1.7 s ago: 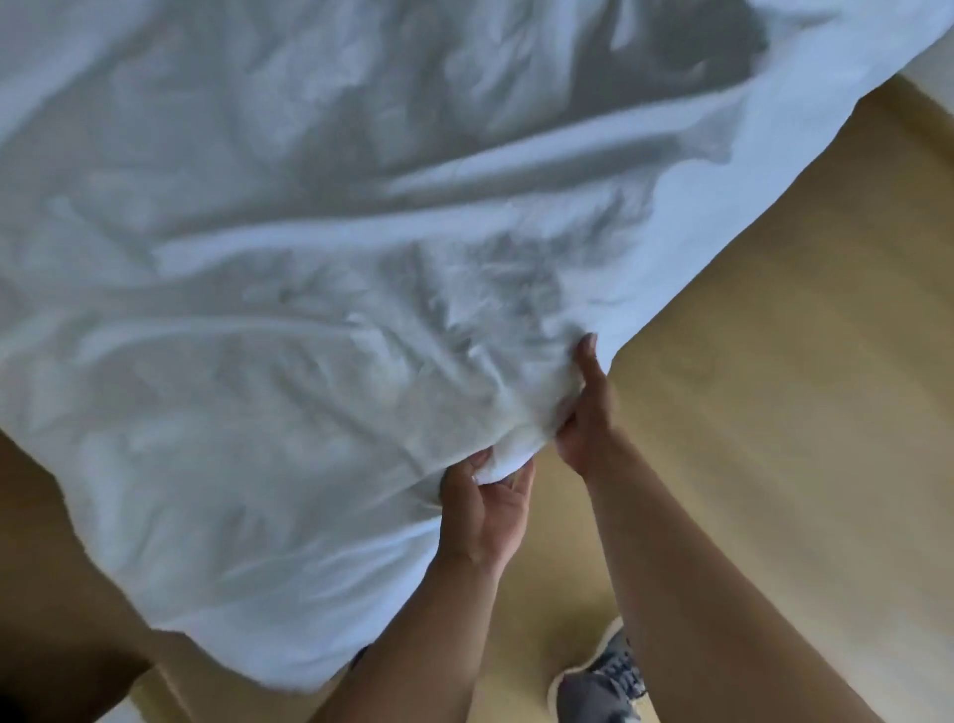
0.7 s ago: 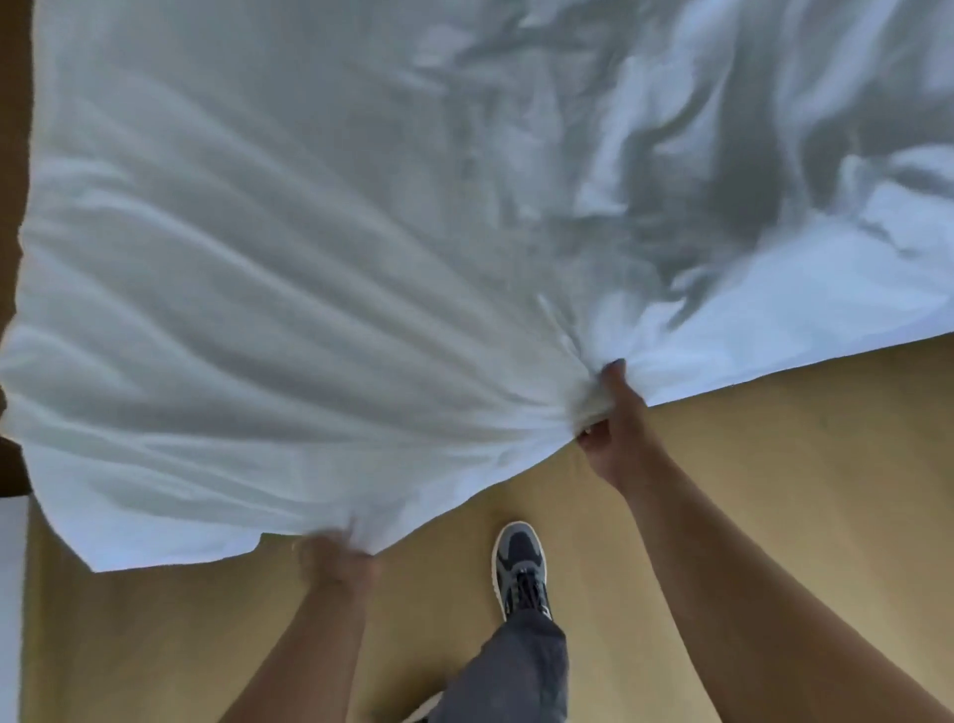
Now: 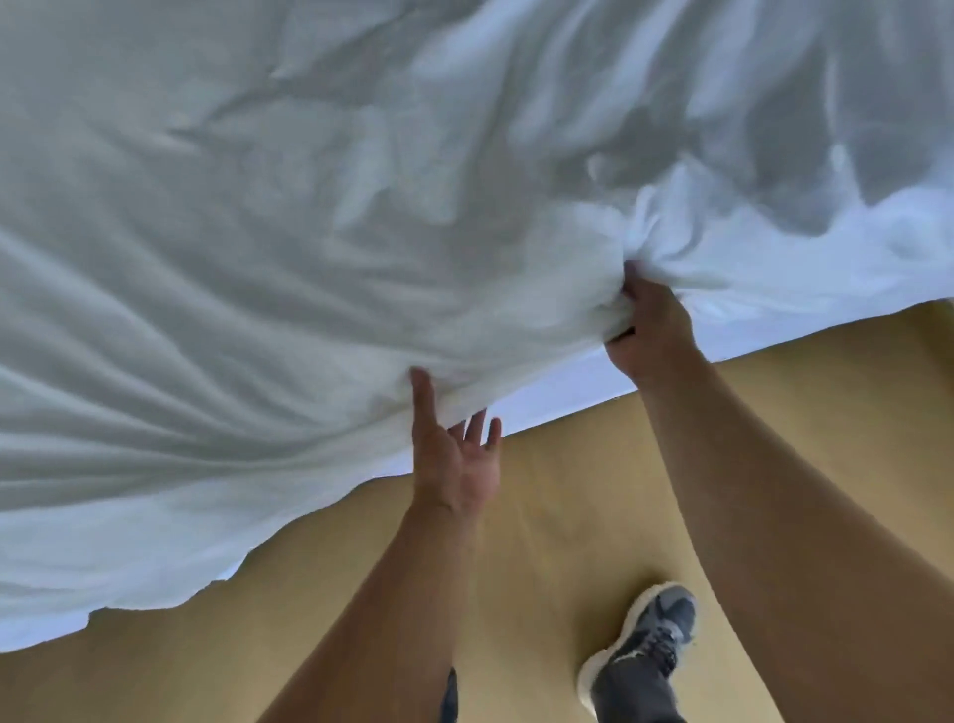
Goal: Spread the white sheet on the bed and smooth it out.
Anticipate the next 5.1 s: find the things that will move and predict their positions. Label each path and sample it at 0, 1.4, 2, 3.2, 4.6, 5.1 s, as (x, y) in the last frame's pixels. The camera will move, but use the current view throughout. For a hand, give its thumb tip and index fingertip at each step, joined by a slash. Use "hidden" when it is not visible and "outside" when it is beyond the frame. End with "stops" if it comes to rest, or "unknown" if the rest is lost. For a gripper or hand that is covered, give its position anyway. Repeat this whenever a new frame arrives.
white duvet sheet: (432, 209) (573, 106) (687, 112) outside outside outside
left hand: (418, 357)/(449, 366) (626, 273)/(618, 287) (684, 316)/(674, 313) outside outside outside
right hand: (617, 270)/(598, 276) (714, 256)/(690, 274) (850, 253)/(818, 263) outside outside outside

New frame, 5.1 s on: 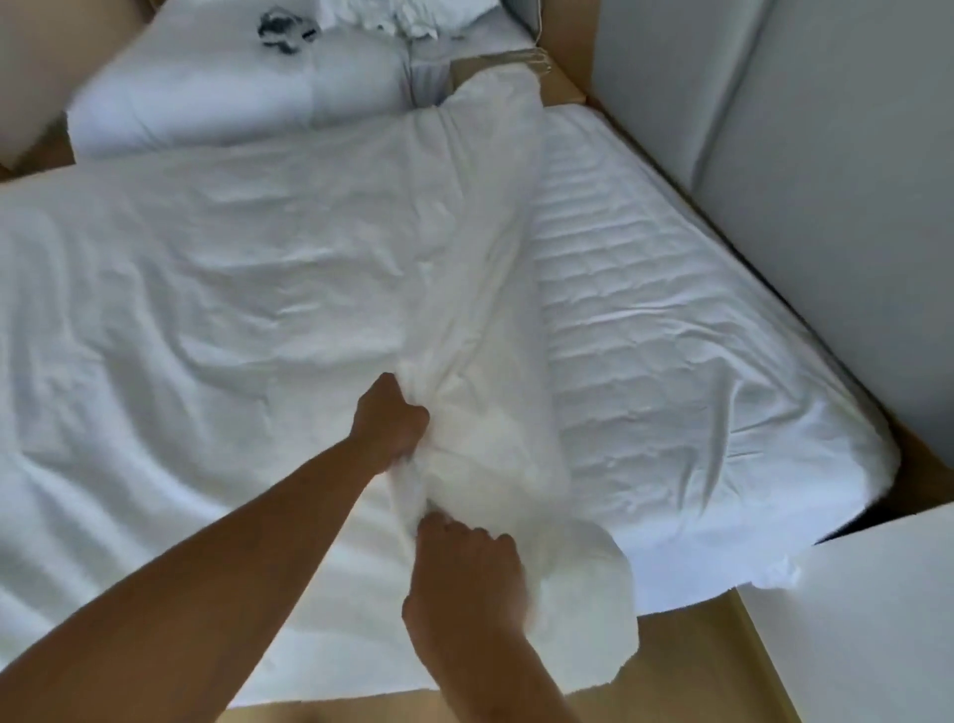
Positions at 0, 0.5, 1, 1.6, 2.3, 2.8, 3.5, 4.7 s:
white duvet sheet: (253, 358) (127, 381) (149, 398) (166, 360) (206, 306) (280, 226) (312, 190) (305, 176)
left hand: (412, 415)/(408, 398) (273, 492)/(262, 501) (244, 521)/(210, 538) (272, 485)/(252, 449) (339, 347)/(299, 350) (390, 209)/(332, 189) (353, 207)/(355, 222) (366, 194)/(343, 225)
right hand: (430, 567)/(432, 530) (202, 629)/(230, 615) (289, 568)/(372, 509) (381, 513)/(406, 430) (371, 271)/(385, 255) (396, 205)/(413, 174) (410, 87)/(411, 87) (366, 185)/(367, 160)

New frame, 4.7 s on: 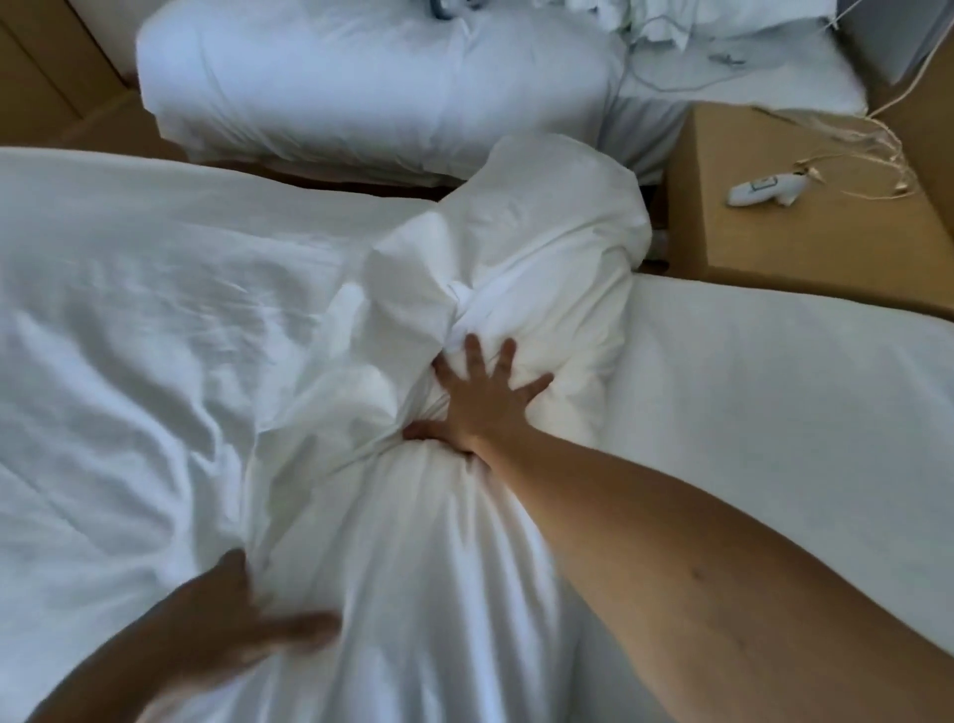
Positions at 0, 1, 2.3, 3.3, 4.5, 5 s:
white duvet sheet: (238, 432) outside hidden outside (377, 330) (422, 346)
right hand: (402, 426)/(437, 348) outside unknown

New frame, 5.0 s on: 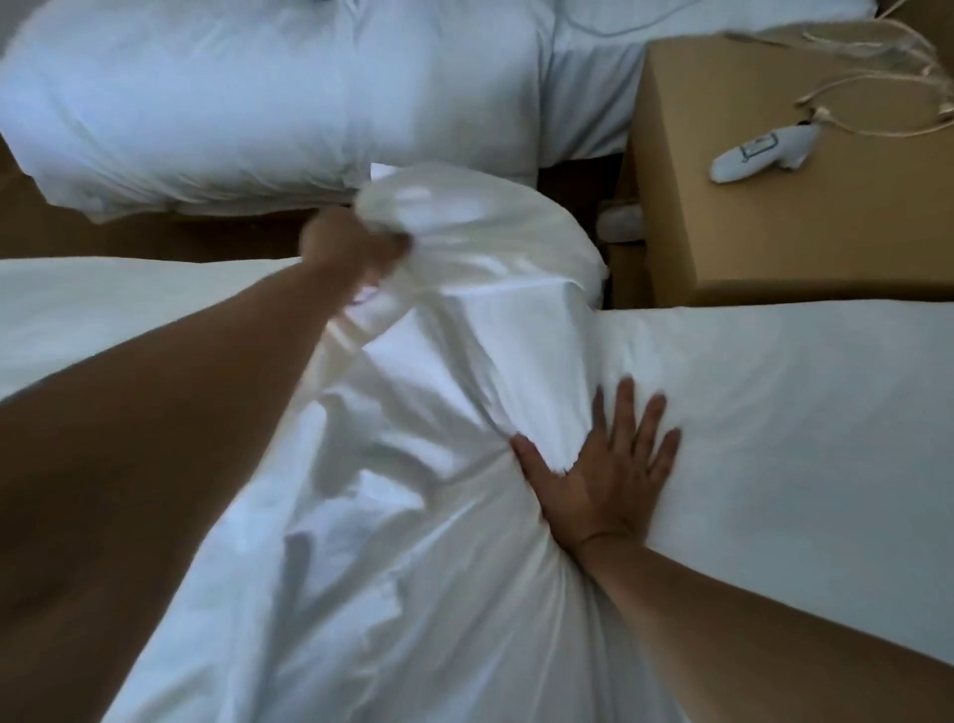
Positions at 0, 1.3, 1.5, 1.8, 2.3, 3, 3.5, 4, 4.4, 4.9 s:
white duvet sheet: (313, 492) (217, 529) (81, 686) outside hidden hidden hidden hidden hidden outside
left hand: (414, 241)/(370, 254) outside/(225, 569) (349, 679)/(221, 565) outside/(204, 674) unknown
right hand: (523, 434)/(609, 388) (522, 437)/(600, 388) (517, 436)/(603, 390) outside/(531, 625) unknown

